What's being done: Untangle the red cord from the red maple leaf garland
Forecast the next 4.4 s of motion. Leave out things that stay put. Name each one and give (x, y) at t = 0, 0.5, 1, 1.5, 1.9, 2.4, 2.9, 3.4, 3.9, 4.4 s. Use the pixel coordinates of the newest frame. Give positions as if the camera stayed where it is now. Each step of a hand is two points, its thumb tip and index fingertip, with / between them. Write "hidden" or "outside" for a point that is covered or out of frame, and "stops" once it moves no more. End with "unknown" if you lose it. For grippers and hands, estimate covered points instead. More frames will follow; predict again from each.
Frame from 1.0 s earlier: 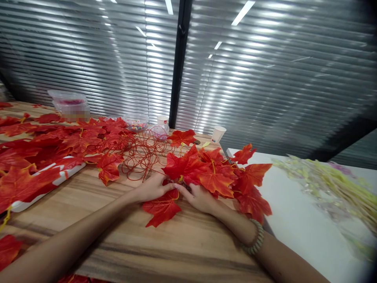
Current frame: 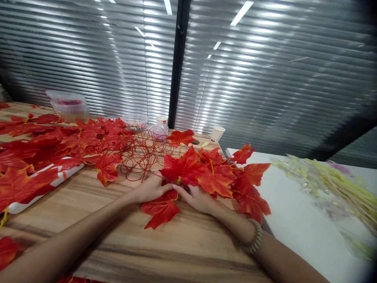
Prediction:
red maple leaf garland: (210, 178) (210, 178) (209, 177) (211, 177) (211, 175) (213, 175) (212, 173) stops
left hand: (175, 184)/(181, 177) (178, 184)/(179, 181) (178, 182)/(180, 180) (180, 180)/(175, 183) (180, 180)/(177, 182) (176, 177)/(180, 174) (175, 174)/(177, 171) (180, 181)/(184, 169) (183, 222)/(190, 167) (174, 168)/(177, 170)
right hand: (175, 187)/(179, 191) (176, 187)/(175, 187) (178, 186)/(173, 186) (181, 183)/(174, 182) (183, 182)/(178, 185) (188, 172)/(186, 181) (191, 170)/(187, 178) (191, 173)/(188, 180) (196, 166)/(195, 178) (196, 165)/(198, 178)

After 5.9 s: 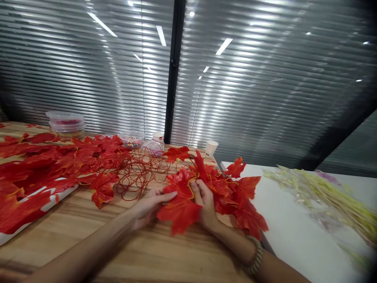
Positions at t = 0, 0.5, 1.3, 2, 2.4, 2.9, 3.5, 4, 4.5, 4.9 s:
left hand: (178, 194)/(181, 193) (169, 180)/(164, 182) (166, 177)/(161, 183) (176, 193)/(176, 182) (179, 199)/(177, 198) (176, 200)/(172, 201) (178, 196)/(175, 201) (178, 197)/(180, 196) stops
right hand: (192, 183)/(192, 193) (189, 183)/(188, 194) (188, 187)/(189, 198) (186, 190)/(188, 201) (179, 195)/(180, 205) (184, 192)/(188, 205) (183, 191)/(183, 203) (182, 190)/(176, 198) (183, 186)/(177, 194) (181, 188)/(177, 192)

